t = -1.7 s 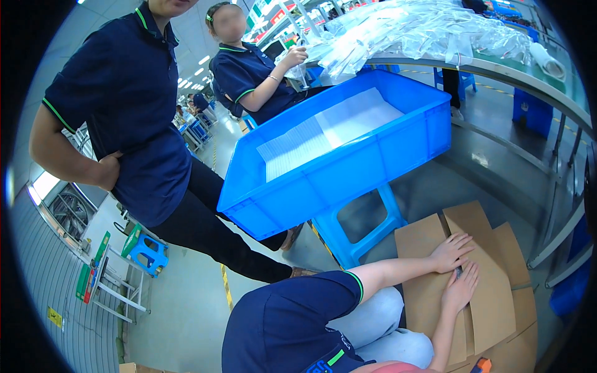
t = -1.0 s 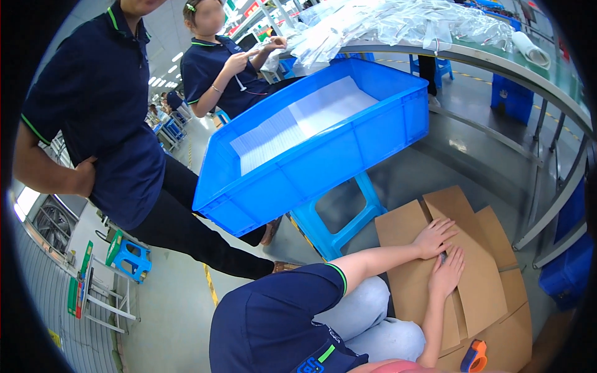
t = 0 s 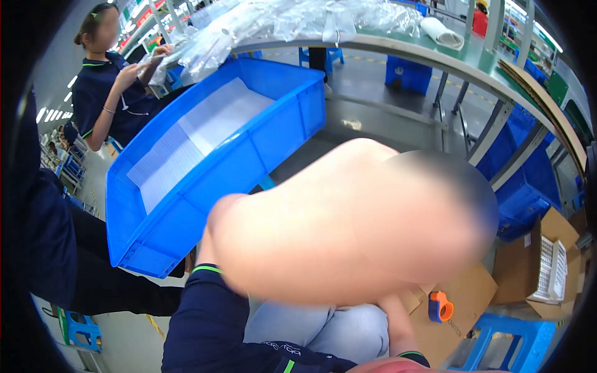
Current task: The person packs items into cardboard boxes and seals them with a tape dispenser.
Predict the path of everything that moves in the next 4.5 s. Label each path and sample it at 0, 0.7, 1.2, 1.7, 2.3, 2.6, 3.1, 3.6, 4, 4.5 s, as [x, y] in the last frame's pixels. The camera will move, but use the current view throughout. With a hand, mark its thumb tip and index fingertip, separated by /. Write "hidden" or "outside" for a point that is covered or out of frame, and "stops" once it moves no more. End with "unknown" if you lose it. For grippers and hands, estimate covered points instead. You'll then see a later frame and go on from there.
left hand: [421, 248]/[440, 227] [431, 280]/[444, 269] [350, 217]/[357, 205] [366, 234]/[371, 217] [353, 207]/[360, 199] [355, 210]/[362, 201] [356, 210]/[363, 203] [358, 212]/[365, 205] [361, 215]/[366, 206] [362, 215]/[366, 205]
right hand: [366, 239]/[382, 225] [369, 239]/[384, 224] [368, 239]/[384, 224] [374, 242]/[383, 227] [351, 237]/[366, 227] [350, 241]/[367, 230] [352, 245]/[364, 228] [352, 242]/[369, 228] [355, 239]/[370, 226] [357, 234]/[369, 225]

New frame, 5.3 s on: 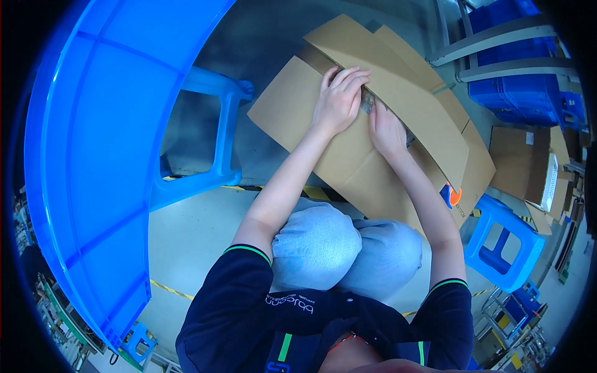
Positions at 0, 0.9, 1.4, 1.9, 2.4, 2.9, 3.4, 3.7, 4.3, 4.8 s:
brown cardboard box: [364, 115] [369, 114] [377, 119] [376, 120] [374, 117] [372, 116] [373, 117] [373, 117] [371, 120] [365, 127]
left hand: [360, 89]/[367, 82] [368, 96]/[362, 82] [366, 95]/[370, 83] [367, 93]/[370, 80] [370, 94]/[373, 80] [369, 93]/[372, 81] [367, 95]/[367, 83] [368, 99]/[372, 82] [381, 108]/[377, 88] [383, 99]/[401, 87]
right hand: [370, 107]/[375, 100] [403, 140]/[409, 122] [405, 166]/[409, 155] [389, 169]/[405, 150] [388, 161]/[405, 146] [395, 172]/[410, 147] [383, 150]/[392, 126] [379, 140]/[382, 116] [438, 99]/[440, 111] [435, 147]/[431, 158]

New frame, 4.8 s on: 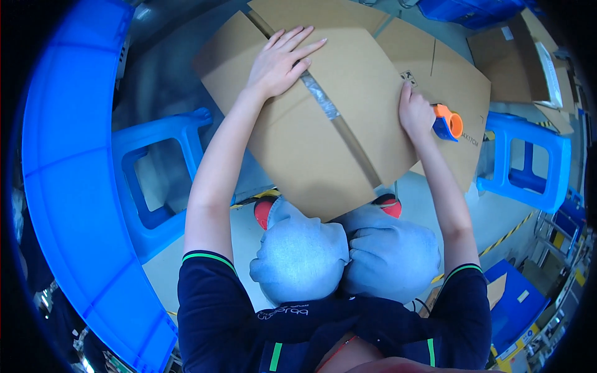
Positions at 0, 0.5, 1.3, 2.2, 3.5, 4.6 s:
brown cardboard box: [317, 99] [323, 105] [320, 102] [307, 77] [326, 102] [337, 105]
blue and orange tape dispenser: [447, 123] [447, 123] [445, 123] [406, 57] [429, 111] [436, 128]
left hand: [314, 62]/[327, 40] [323, 68]/[332, 50] [324, 67]/[331, 47] [325, 69]/[332, 51] [357, 119]/[312, 87] [290, 137]/[247, 120]
right hand: [406, 84]/[409, 98] [323, 127]/[333, 89] [442, 134]/[458, 132] [387, 90]/[404, 86] [397, 131]/[414, 124] [392, 130]/[421, 143]

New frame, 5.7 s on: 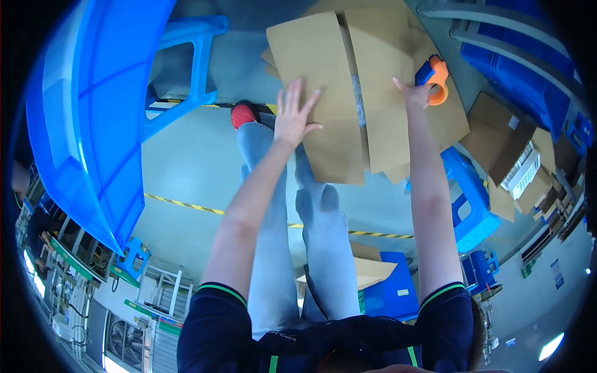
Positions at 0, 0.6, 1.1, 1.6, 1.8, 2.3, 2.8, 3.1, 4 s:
brown cardboard box: [352, 92] [358, 91] [362, 85] [354, 79] [346, 61] stops
blue and orange tape dispenser: [433, 79] [435, 85] [436, 85] [447, 76] [429, 58] [352, 51] [333, 37] [330, 38] [342, 52]
left hand: [317, 116]/[286, 82] [361, 111]/[378, 97] unknown
right hand: [392, 79]/[427, 81] [394, 88]/[430, 89] [396, 95]/[423, 87] [424, 80]/[438, 86] [414, 66]/[417, 64] [390, 77]/[411, 51] [372, 42]/[368, 13] [379, 37]/[374, 6] [376, 58]/[374, 47]

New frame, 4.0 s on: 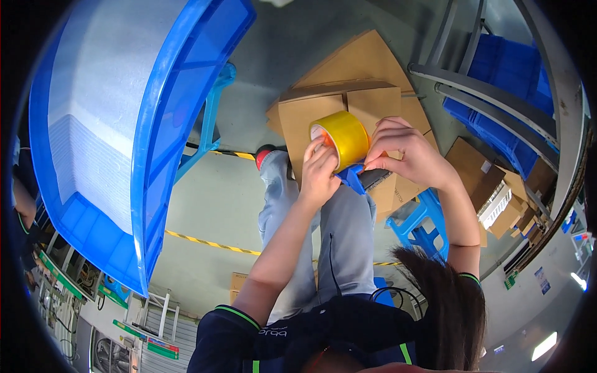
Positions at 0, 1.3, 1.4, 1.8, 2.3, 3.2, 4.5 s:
blue and orange tape dispenser: [346, 149] [354, 154] [354, 155] [354, 153] [354, 157] [364, 173] [365, 153]
left hand: [335, 167]/[337, 157] [357, 177]/[345, 153] [360, 180]/[346, 151] [364, 174]/[341, 148] [363, 183]/[346, 164] [373, 180]/[368, 177] [373, 149]/[367, 155]
right hand: [373, 168]/[373, 158] [374, 147]/[366, 142] [374, 146]/[367, 141] [373, 135]/[369, 133] [389, 138]/[384, 136] [362, 85]/[364, 82] [343, 82]/[341, 79]

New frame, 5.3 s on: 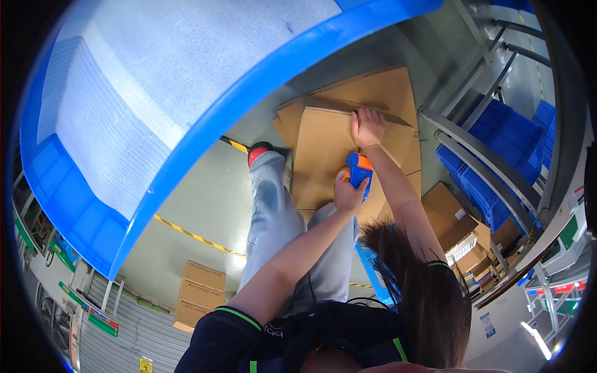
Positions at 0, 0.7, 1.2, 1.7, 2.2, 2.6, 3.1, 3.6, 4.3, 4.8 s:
blue and orange tape dispenser: [358, 175] [349, 217] [347, 221] [342, 234] [344, 240] [337, 242] [353, 255] [344, 245] [339, 228] [341, 224]
left hand: [366, 178]/[355, 177] [354, 220]/[348, 218] [351, 226]/[346, 223] [348, 240]/[342, 237] [347, 245]/[343, 242] [341, 246]/[339, 244] [357, 264]/[350, 255] [349, 252]/[343, 247] [344, 234]/[339, 232] [346, 228]/[340, 225]
right hand: [355, 114]/[359, 111] [363, 101]/[372, 87] [334, 162]/[348, 138] [344, 156]/[344, 135] [369, 144]/[377, 124] [345, 173]/[371, 150] unknown

